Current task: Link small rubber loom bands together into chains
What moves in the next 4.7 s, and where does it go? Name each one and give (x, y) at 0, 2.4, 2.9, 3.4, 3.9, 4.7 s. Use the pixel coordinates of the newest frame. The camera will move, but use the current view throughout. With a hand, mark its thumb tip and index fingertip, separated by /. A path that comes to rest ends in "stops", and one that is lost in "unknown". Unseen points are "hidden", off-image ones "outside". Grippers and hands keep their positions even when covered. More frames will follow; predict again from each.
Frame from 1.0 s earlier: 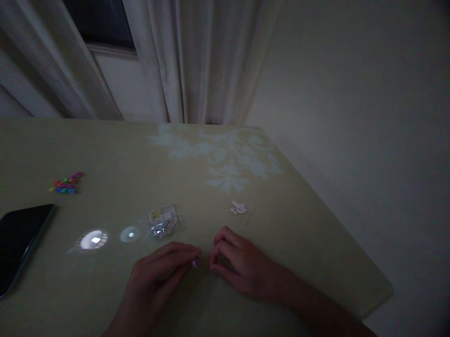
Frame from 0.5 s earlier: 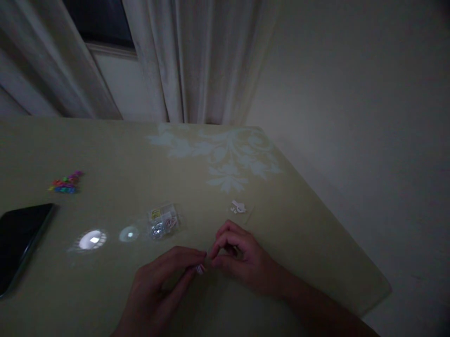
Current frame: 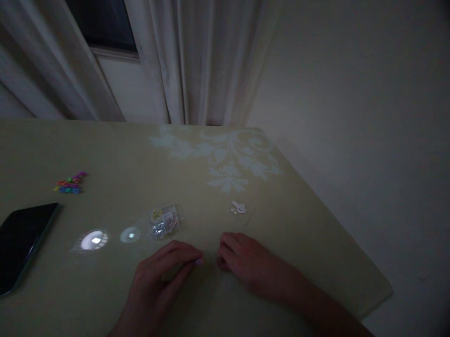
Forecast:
clear plastic box: (165, 222) (165, 222) (175, 220) (198, 236) (200, 240) hidden
clear lid with white clips: (241, 211) (238, 202) (233, 210) (222, 237) (216, 241) (242, 193)
bunch of pastel loom bands: (165, 224) (165, 224) (175, 221) (198, 238) (200, 242) hidden
right hand: (223, 263)/(221, 266) (229, 205)/(232, 195) (224, 215)/(226, 200) (211, 252)/(207, 229) (206, 256)/(199, 235) (232, 196)/(232, 186)

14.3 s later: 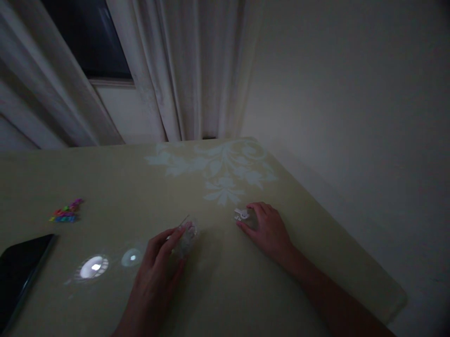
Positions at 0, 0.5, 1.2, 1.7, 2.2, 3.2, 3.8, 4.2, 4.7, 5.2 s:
clear plastic box: (186, 237) (194, 240) (171, 244) (173, 239) stops
bunch of pastel loom bands: (186, 241) (194, 247) (205, 256) (203, 262) (210, 271) (208, 262) (207, 266) (210, 267) (209, 270) (213, 267)
left hand: (181, 253)/(184, 228) (181, 264)/(201, 242) (176, 247)/(166, 224) (169, 249)/(160, 221) (208, 275)/(213, 256) (197, 267)/(205, 254) (200, 271)/(210, 262) (185, 267)/(199, 256) (201, 273)/(209, 254) (184, 274)/(200, 262)
right hand: (239, 219)/(246, 208) (226, 250)/(223, 230) (219, 266)/(212, 244) (211, 292)/(200, 267) (212, 274)/(206, 266) (213, 262)/(207, 260) (212, 271)/(206, 263) (221, 257)/(209, 250) (208, 275)/(204, 255) (217, 261)/(208, 251)

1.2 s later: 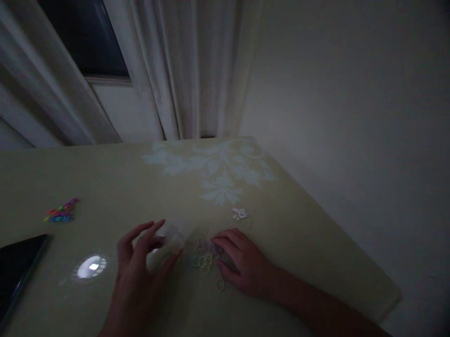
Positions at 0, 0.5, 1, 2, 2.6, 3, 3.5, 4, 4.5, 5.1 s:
clear plastic box: (167, 244) (170, 239) (171, 238) stops
bunch of pastel loom bands: (202, 256) (200, 262) (207, 271) (205, 262) (203, 265) (206, 267) (205, 269) (209, 266) (207, 263) (204, 264)
left hand: (173, 247)/(163, 223) (166, 248)/(157, 220) (205, 274)/(211, 255) (194, 267)/(203, 254) (198, 271)/(207, 262) (182, 267)/(196, 255) (199, 272)/(207, 253) (181, 274)/(197, 262) (201, 266)/(207, 257) (186, 289)/(196, 252)
right hand: (216, 265)/(209, 244) (208, 292)/(197, 267) (210, 273)/(204, 265) (211, 262)/(205, 260) (209, 271)/(204, 262) (218, 257)/(206, 250) (205, 274)/(202, 255) (214, 261)/(205, 250) (208, 269)/(203, 262) (212, 289)/(206, 239)

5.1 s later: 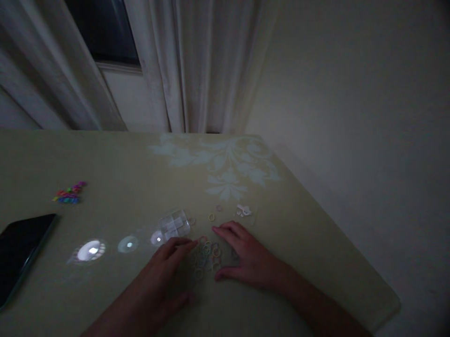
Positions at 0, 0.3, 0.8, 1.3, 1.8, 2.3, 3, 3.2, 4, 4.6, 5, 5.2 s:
bunch of pastel loom bands: (207, 256) (207, 250) (204, 258) (204, 265) (214, 257) stops
left hand: (187, 279)/(199, 245) (203, 253)/(209, 248) (175, 248)/(191, 234) (197, 265)/(202, 232) (192, 255)/(204, 249) (172, 247)/(181, 236) (193, 267)/(197, 273) (194, 269)/(193, 277) (189, 256)/(200, 256) (193, 268)/(206, 269) (196, 267)/(198, 273) (194, 262)/(198, 263)
right hand: (212, 281)/(209, 233) (209, 255)/(201, 247) (214, 234)/(211, 213) (213, 251)/(198, 238) (214, 254)/(210, 251) (225, 238)/(218, 233) (216, 259)/(218, 257) (218, 256)/(219, 255) (215, 250)/(215, 249) (210, 267)/(211, 267) (215, 265)/(215, 264) (218, 253)/(217, 255)

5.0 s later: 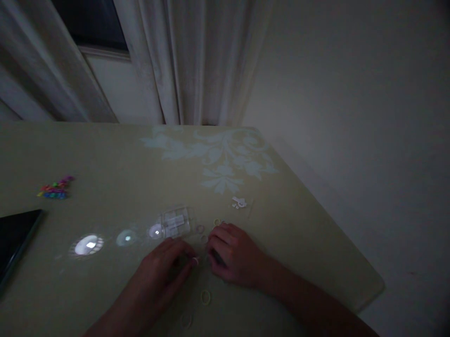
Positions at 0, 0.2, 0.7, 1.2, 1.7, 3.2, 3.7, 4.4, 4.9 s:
small bunch of pink loom bands: (195, 260) (194, 257) (192, 254) (190, 253) (187, 250) (199, 257) (198, 252) (198, 257) (187, 247)
left hand: (191, 258)/(193, 264) (189, 254)/(194, 254) (184, 253)/(195, 253) (182, 251)/(193, 249) (182, 249)/(190, 248) (188, 257)/(199, 257) (187, 255)/(196, 250) (190, 255)/(203, 253) (185, 248)/(191, 245)
right hand: (210, 256)/(210, 255) (213, 245)/(212, 246) (206, 240)/(201, 239) (203, 240)/(201, 240) (207, 239)/(206, 238) (203, 250)/(196, 252) (203, 250)/(193, 246) (206, 251)/(206, 250) (195, 271)/(200, 268)

